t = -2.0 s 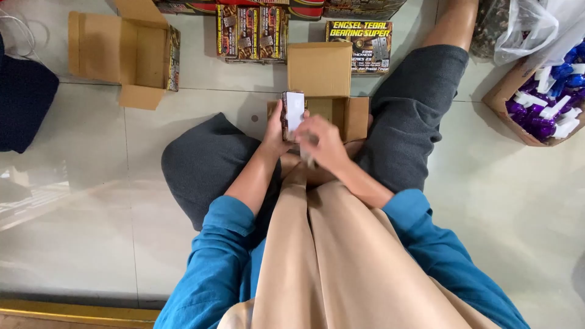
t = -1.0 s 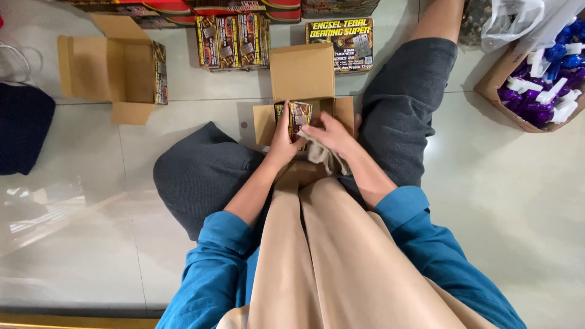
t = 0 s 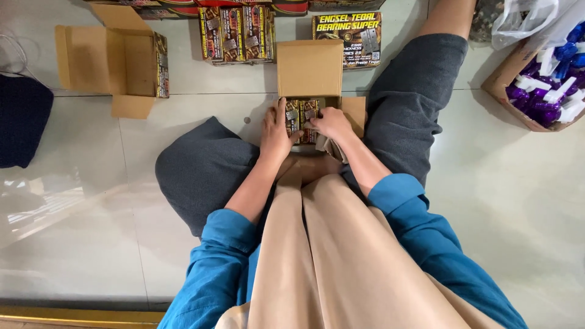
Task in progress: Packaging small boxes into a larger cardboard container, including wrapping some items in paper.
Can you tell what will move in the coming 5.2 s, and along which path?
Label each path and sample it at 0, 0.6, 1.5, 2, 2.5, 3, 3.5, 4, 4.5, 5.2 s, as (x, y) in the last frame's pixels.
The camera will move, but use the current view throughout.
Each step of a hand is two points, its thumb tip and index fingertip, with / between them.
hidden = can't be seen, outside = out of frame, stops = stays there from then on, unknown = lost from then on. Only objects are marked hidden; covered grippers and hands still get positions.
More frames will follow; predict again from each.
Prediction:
small printed hinge box: (309, 120) (308, 120) (300, 119) (293, 124) (327, 101) (328, 117) (324, 122) (328, 123) (331, 124) (324, 115)
beige wiping cloth: (328, 146) (321, 147) (312, 163) (315, 161) (348, 137) (348, 141) (344, 144) (348, 127) stops
left hand: (302, 130)/(282, 97) (301, 135)/(275, 103) (290, 116)/(285, 110) (296, 118)/(290, 109) (331, 109)/(330, 93) (315, 113)/(311, 91) (317, 112)/(313, 100) (322, 109)/(318, 106) (322, 123)/(321, 112) (335, 148)/(317, 120)
right hand: (311, 122)/(320, 120) (313, 119)/(324, 111) (292, 141)/(300, 126) (294, 135)/(297, 125) (334, 111)/(333, 83) (332, 113)/(331, 100) (336, 112)/(330, 101) (343, 100)/(343, 99) (343, 101)/(343, 95) (338, 93)/(333, 90)

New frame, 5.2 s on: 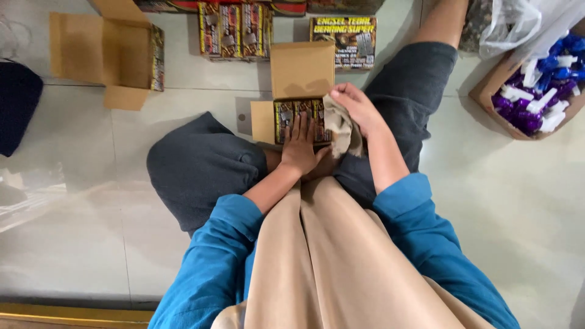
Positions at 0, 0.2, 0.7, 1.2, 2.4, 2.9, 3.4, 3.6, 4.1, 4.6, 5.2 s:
small printed hinge box: (210, 29) (210, 29) (211, 32) (205, 46) (295, 119) (289, 120) (284, 111) (289, 120) (285, 119) (283, 107) (284, 104)
beige wiping cloth: (340, 128) (327, 138) (312, 143) (313, 145) (296, 94) (298, 91) (295, 114) (297, 96) (296, 96) (282, 118) (283, 118)
left hand: (329, 147)/(313, 119) (304, 129)/(305, 125) (221, 50)/(209, 56) (211, 57)/(207, 67) (290, 100)/(291, 98) (280, 106)/(296, 111) (274, 107)/(294, 108) (282, 103)/(296, 109) (279, 104)/(290, 113) (275, 98)/(287, 110) (274, 102)/(288, 105)
right hand: (334, 93)/(330, 90) (315, 140)/(315, 108) (300, 129)/(296, 119) (299, 130)/(297, 121) (307, 111)/(289, 98) (289, 114)/(281, 96) (286, 141)/(274, 125) (289, 111)/(283, 91) (286, 116)/(276, 102) (278, 144)/(266, 133) (275, 140)/(266, 125)

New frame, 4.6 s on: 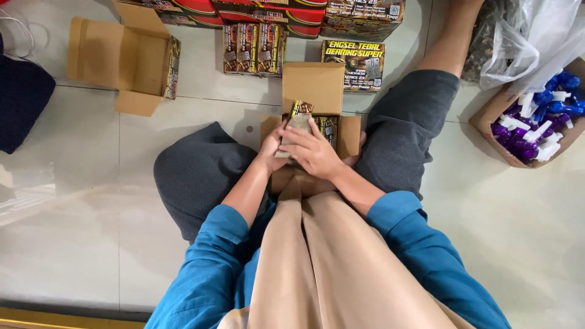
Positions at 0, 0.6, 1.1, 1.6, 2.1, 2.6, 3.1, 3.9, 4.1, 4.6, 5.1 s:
small printed hinge box: (297, 123) (297, 120) (310, 137) (301, 137) (300, 134) (295, 133) (291, 124) (297, 127) (290, 123) (283, 124) (284, 125)
beige wiping cloth: (295, 133) (297, 133) (331, 129) (304, 119) (313, 114) (304, 115) (289, 137) (303, 124) (295, 139) (319, 133) (293, 149)
left hand: (289, 114)/(299, 126) (286, 117)/(299, 121) (309, 138)/(316, 120) (296, 126)/(296, 109) (298, 126)/(302, 112) (293, 123)/(299, 113) (283, 119)/(293, 115) (295, 127)/(294, 109) (286, 124)/(278, 101) (279, 122)/(269, 112) (282, 121)/(267, 117)
right hand: (290, 158)/(279, 147) (287, 154)/(279, 139) (338, 106)/(338, 105) (310, 127)/(298, 116) (322, 120)/(312, 108) (307, 129)/(296, 118) (295, 149)/(284, 142) (311, 132)/(301, 121) (302, 153)/(290, 146) (332, 136)/(321, 128) (293, 162)/(288, 160)

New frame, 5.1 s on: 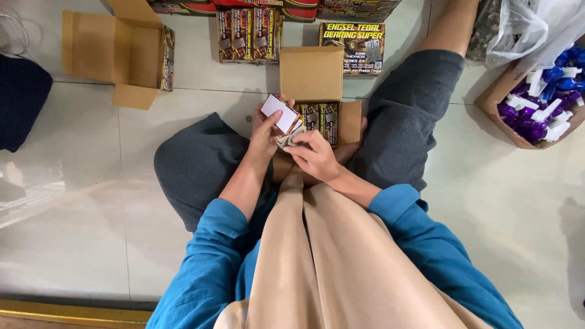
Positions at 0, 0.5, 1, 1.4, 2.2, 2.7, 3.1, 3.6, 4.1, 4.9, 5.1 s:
small printed hinge box: (282, 114) (280, 113) (286, 111) (285, 108) (297, 118) (302, 125) (291, 117) (299, 122) (294, 116) (272, 105) (276, 110)
beige wiping cloth: (292, 138) (283, 144) (310, 133) (295, 140) (309, 115) (319, 105) (301, 120) (314, 106) (307, 113) (288, 136) (308, 115)
left hand: (280, 110)/(265, 107) (278, 108)/(264, 96) (283, 115)/(270, 95) (283, 112)/(264, 91) (295, 121)/(296, 101) (297, 119)/(300, 105) (287, 110)/(289, 98) (295, 116)/(297, 104) (290, 112)/(292, 97) (266, 102)/(275, 99) (273, 107)/(276, 99)
right hand: (292, 151)/(287, 150) (288, 148)/(283, 151) (314, 124)/(313, 122) (297, 139)/(300, 135) (313, 116)/(306, 119) (325, 106)/(319, 102) (301, 128)/(293, 129) (319, 111)/(313, 112) (309, 120)/(301, 123) (294, 141)/(285, 143) (311, 124)/(304, 122)

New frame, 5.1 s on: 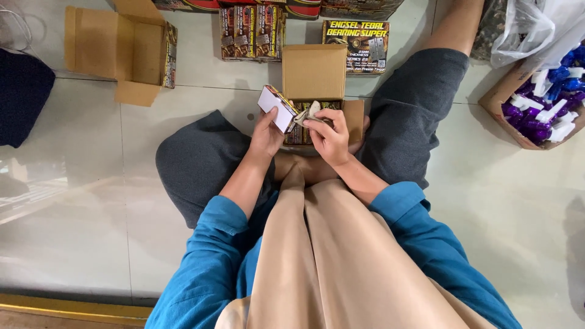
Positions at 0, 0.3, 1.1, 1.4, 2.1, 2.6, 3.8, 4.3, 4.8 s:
small printed hinge box: (278, 109) (277, 112) (277, 112) (284, 112) (290, 119) (297, 126) (298, 121) (300, 115) (293, 125)
beige wiping cloth: (310, 114) (301, 124) (280, 150) (296, 129) (282, 144) (311, 142) (332, 152) (317, 149) (317, 152)
left hand: (275, 106)/(278, 98) (277, 108)/(280, 96) (273, 104)/(259, 90) (270, 101)/(276, 82) (278, 103)/(289, 90) (295, 98)/(310, 105) (298, 118)/(294, 91) (284, 113)/(275, 83) (289, 119)/(272, 103)
right hand: (313, 123)/(306, 121) (300, 131)/(296, 128) (286, 154)/(281, 154) (297, 137)/(293, 134) (287, 147)/(283, 150) (305, 124)/(302, 124) (321, 112)/(317, 111) (306, 113)/(309, 94) (297, 121)/(298, 106)

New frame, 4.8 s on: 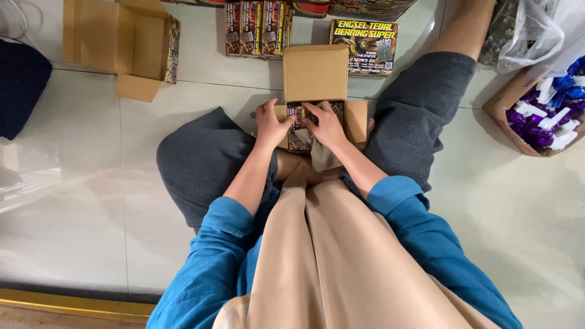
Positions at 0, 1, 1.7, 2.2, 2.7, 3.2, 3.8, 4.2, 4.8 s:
small printed hinge box: (250, 27) (250, 27) (250, 27) (255, 28) (254, 54) (308, 108) (304, 105) (317, 115) (313, 114)
beige wiping cloth: (321, 152) (321, 164) (342, 132) (333, 137) (334, 134) (351, 125) (305, 127) (332, 115) (328, 119)
left hand: (294, 117)/(277, 100) (296, 142)/(278, 101) (269, 77)/(244, 58) (256, 47)/(245, 57) (258, 65)/(254, 66) (309, 130)/(305, 98) (293, 104)/(294, 99) (310, 111)/(312, 100) (309, 104)/(313, 98)
right hand: (302, 119)/(303, 104) (302, 139)/(305, 133) (325, 103)/(325, 105) (327, 107)/(322, 105) (330, 100)/(328, 106) (349, 105)/(358, 78) (304, 132)/(298, 128) (336, 94)/(331, 90) (336, 93)/(326, 92)

